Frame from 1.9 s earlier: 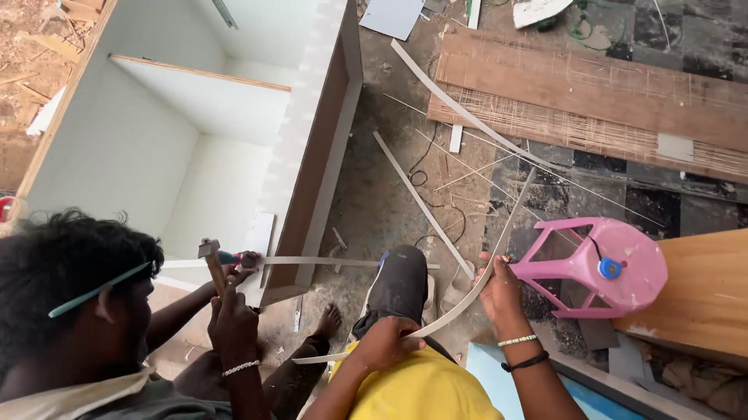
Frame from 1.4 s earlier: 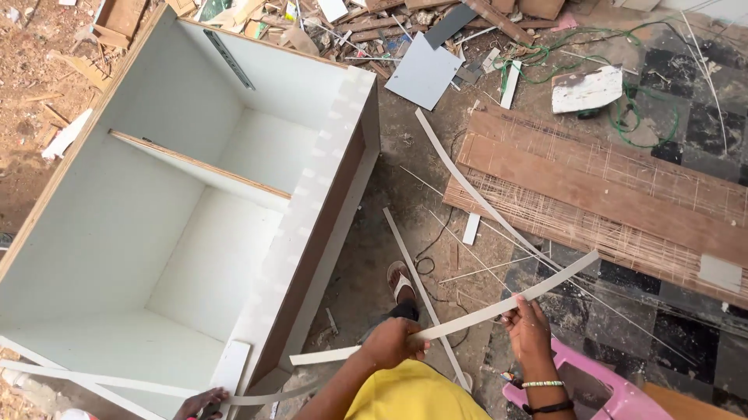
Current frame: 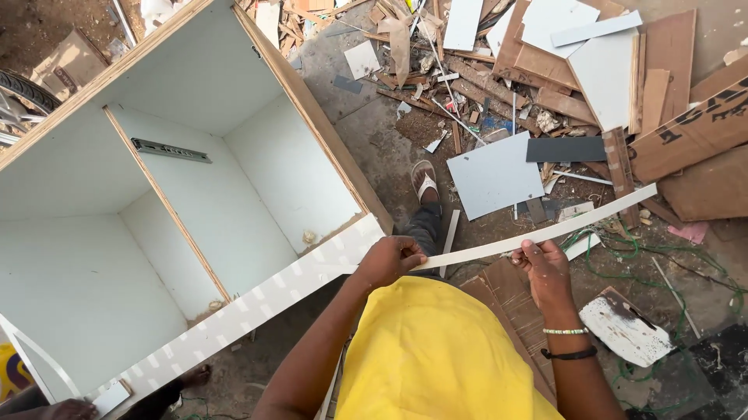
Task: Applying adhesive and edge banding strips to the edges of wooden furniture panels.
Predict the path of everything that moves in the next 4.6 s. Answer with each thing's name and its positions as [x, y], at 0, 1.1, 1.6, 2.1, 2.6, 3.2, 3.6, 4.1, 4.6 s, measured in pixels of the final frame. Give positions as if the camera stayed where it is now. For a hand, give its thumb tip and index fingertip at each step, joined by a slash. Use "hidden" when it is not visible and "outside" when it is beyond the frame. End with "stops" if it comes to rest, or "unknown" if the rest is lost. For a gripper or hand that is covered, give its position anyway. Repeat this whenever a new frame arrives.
long white edge banding strip: [503, 246] [423, 36] outside outside outside outside outside outside outside
long thin scrap strip: [439, 64] [439, 64] [439, 64] [439, 64] [439, 64] [439, 64] outside outside outside
left hand: [423, 261]/[418, 260] [420, 53]/[421, 64] outside outside outside unknown
right hand: [527, 243]/[524, 243] [477, 47]/[474, 59] outside/[542, 7] outside outside outside outside outside outside

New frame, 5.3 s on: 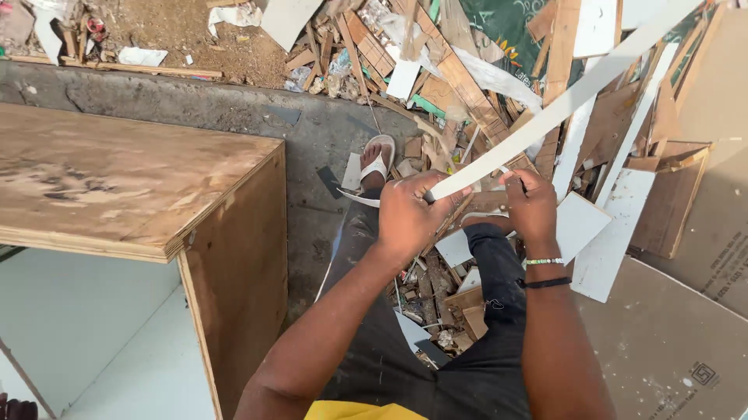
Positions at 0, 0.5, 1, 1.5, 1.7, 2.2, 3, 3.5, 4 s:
long white edge banding strip: [514, 146] [155, 341] outside outside outside outside outside outside outside
long thin scrap strip: [503, 171] [374, 244] [103, 380] [248, 70] [334, 57] [93, 218] hidden hidden hidden
short flat spreader strip: hidden hidden hidden outside outside [29, 342] [89, 223] outside outside
left hand: [464, 195]/[449, 188] [152, 395]/[150, 356] [53, 382]/[77, 351] outside outside outside outside outside/[15, 329] outside
right hand: [508, 183]/[501, 184] [400, 135]/[403, 119] [127, 391]/[77, 324] [264, 32]/[277, 51] [326, 13]/outside [87, 351]/[136, 335] [102, 211]/[119, 200] outside outside

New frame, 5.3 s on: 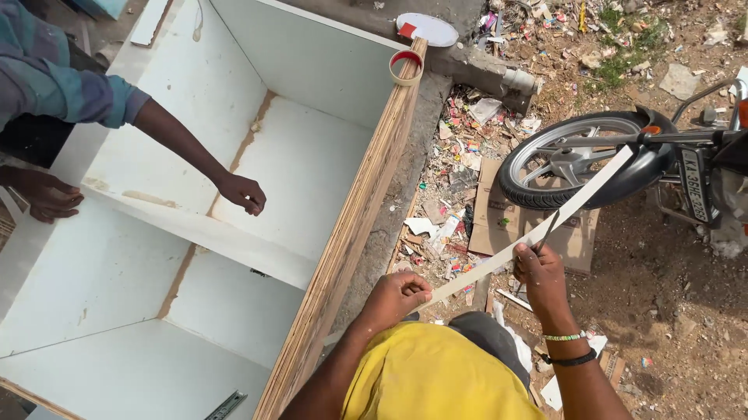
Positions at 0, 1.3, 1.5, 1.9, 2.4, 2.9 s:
long white edge banding strip: [491, 264] outside outside outside outside outside
short flat spreader strip: [546, 234] outside outside outside outside outside
left hand: [430, 298]/[428, 293] [360, 9]/[357, 20] outside outside outside outside
right hand: [523, 246]/[521, 259] outside outside outside outside outside

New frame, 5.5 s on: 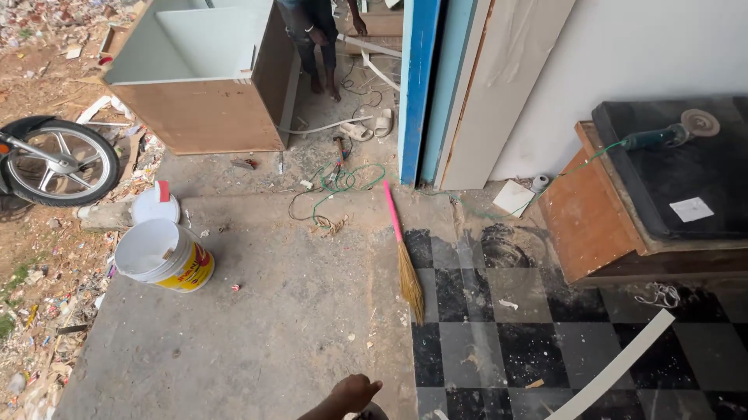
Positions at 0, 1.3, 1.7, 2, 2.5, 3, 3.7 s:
long white edge banding strip: hidden hidden hidden [645, 347] [620, 288] [701, 343] outside
short flat spreader strip: hidden hidden hidden [661, 370] [668, 285] [739, 364] outside
left hand: [381, 382]/[364, 398] [427, 415]/[412, 418] [401, 397]/[390, 408] [381, 398]/[368, 410] [421, 224]/[412, 228] [447, 286]/[436, 289] [595, 274]/[580, 261]

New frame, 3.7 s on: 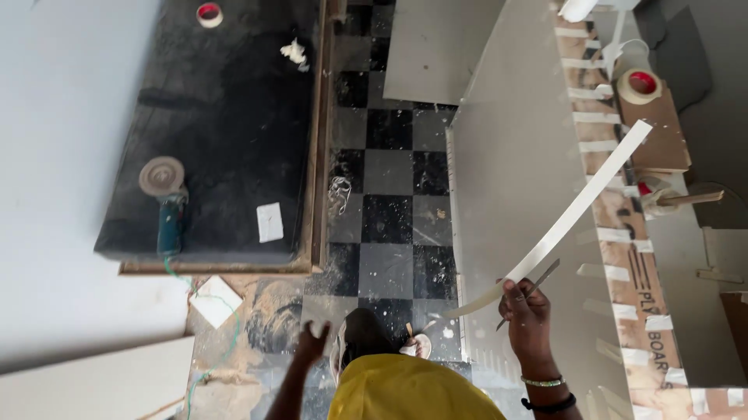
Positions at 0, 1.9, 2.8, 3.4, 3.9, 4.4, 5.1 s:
long white edge banding strip: [538, 254] hidden [425, 74] [393, 84] [452, 38] [487, 29] [489, 33]
short flat spreader strip: [532, 289] [446, 95] [418, 92] [366, 91] [446, 58] [481, 50] [503, 87]
right hand: [510, 286]/[501, 292] [457, 88]/[462, 90] [430, 66]/[432, 70] [379, 98]/[384, 93] [450, 44]/[446, 49] [487, 33]/[482, 40] [501, 67]/[506, 67]

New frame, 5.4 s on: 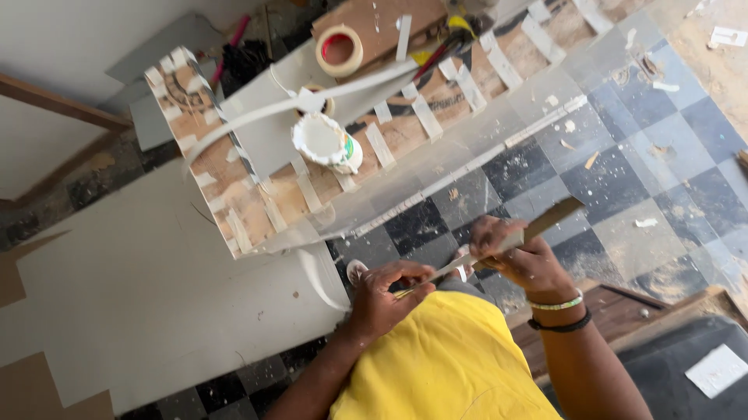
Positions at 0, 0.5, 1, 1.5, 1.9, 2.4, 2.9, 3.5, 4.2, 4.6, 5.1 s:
long white edge banding strip: [432, 278] [434, 271] [367, 249] [330, 241] [321, 240] [325, 238] [318, 218] [320, 207] [388, 229] [429, 234] [440, 240]
short flat spreader strip: [538, 226] [535, 228] [537, 166] [356, 118] [370, 85] [372, 116] [382, 138] [381, 152] [432, 230] [475, 241] [510, 235]
left hand: [433, 285]/[426, 267] [436, 280]/[424, 259] [361, 264]/[370, 265] [320, 260]/[333, 260] [312, 260]/[327, 259] [315, 259]/[330, 258] [310, 244]/[325, 242] [311, 231]/[328, 229] [375, 249]/[388, 249] [410, 254]/[419, 255] [421, 258]/[430, 259]
right hand: [495, 249]/[489, 251] [495, 247]/[488, 249] [542, 183]/[513, 158] [389, 118]/[375, 100] [365, 129]/[349, 115] [384, 117]/[385, 109] [404, 148]/[401, 140] [395, 176]/[383, 168] [444, 239]/[427, 243] [475, 264]/[479, 237] [517, 260]/[523, 235]

